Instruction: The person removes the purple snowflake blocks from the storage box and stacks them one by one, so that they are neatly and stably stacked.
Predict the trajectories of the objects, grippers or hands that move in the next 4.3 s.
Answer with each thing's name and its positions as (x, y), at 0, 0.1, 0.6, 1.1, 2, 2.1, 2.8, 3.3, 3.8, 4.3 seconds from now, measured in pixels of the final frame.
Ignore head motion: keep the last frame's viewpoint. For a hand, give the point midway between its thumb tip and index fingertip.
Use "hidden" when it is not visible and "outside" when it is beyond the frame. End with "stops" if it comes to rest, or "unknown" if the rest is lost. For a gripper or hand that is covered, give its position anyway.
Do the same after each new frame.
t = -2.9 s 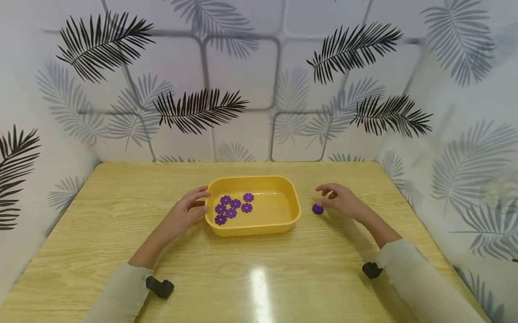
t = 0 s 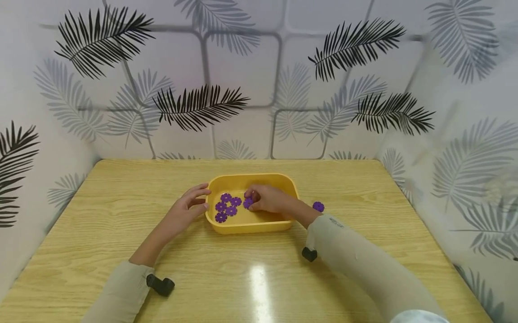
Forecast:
purple snowflake block: (248, 204) (248, 204) (249, 203) (258, 189) (307, 180) (312, 182) (319, 202) stops
right hand: (250, 200) (249, 200) (249, 201) (255, 191) (301, 181) (306, 183) (313, 199) stops

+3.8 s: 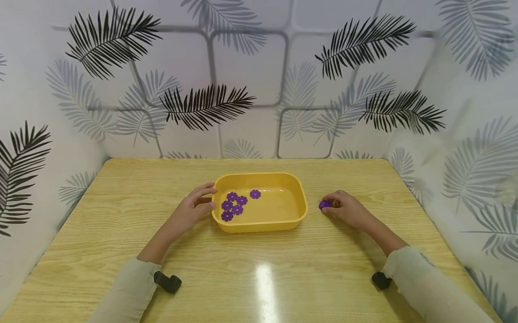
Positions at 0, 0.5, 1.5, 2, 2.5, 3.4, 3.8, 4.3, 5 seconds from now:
right hand: (319, 202) (319, 202) (318, 182) (297, 170) (265, 177) (253, 191) (256, 196) (257, 199) (259, 201)

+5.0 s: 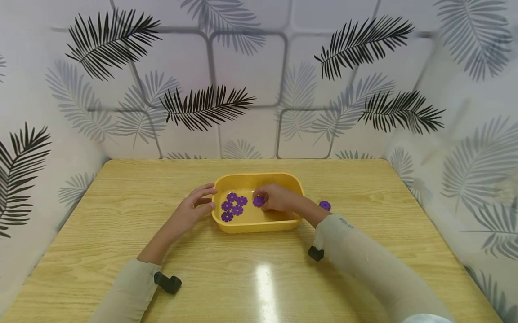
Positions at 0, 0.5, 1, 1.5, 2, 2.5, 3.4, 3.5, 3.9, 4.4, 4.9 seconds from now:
purple snowflake block: (258, 202) (258, 203) (258, 197) (264, 194) (276, 187) (294, 181) (322, 191) (324, 193) (327, 202) stops
right hand: (259, 201) (258, 202) (259, 197) (263, 194) (274, 187) (291, 181) (317, 190) (318, 192) (321, 199) stops

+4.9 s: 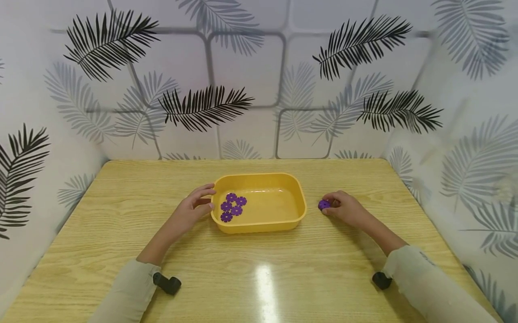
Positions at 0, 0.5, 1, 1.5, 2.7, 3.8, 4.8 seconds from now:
right hand: (319, 202) (320, 200) (320, 188) (303, 177) (257, 188) (241, 195) (243, 199)

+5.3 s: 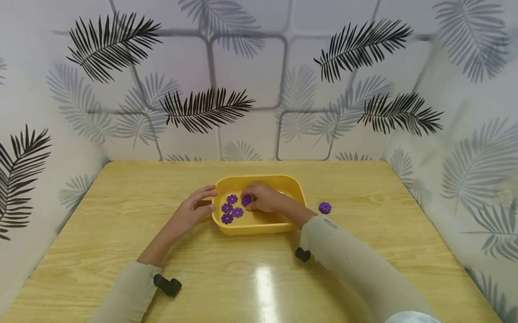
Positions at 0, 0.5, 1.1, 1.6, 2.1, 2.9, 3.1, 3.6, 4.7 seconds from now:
purple snowflake block: (246, 200) (246, 195) (257, 189) (272, 185) (290, 181) (324, 192) (326, 196) (327, 203) (325, 205)
right hand: (246, 200) (246, 194) (256, 189) (269, 184) (286, 181) (317, 190) (320, 195) (320, 200) (319, 202)

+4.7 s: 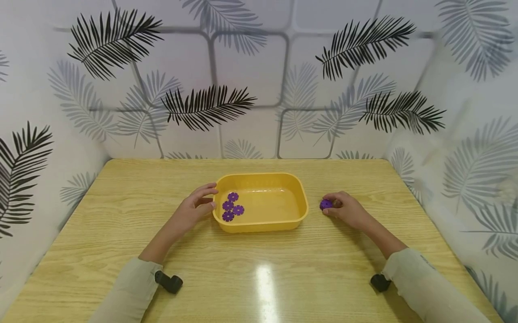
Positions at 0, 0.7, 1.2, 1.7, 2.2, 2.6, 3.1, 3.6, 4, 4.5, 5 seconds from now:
right hand: (319, 201) (319, 202) (319, 200) (321, 189) (301, 179) (281, 181) (260, 186) (245, 196) (239, 201) stops

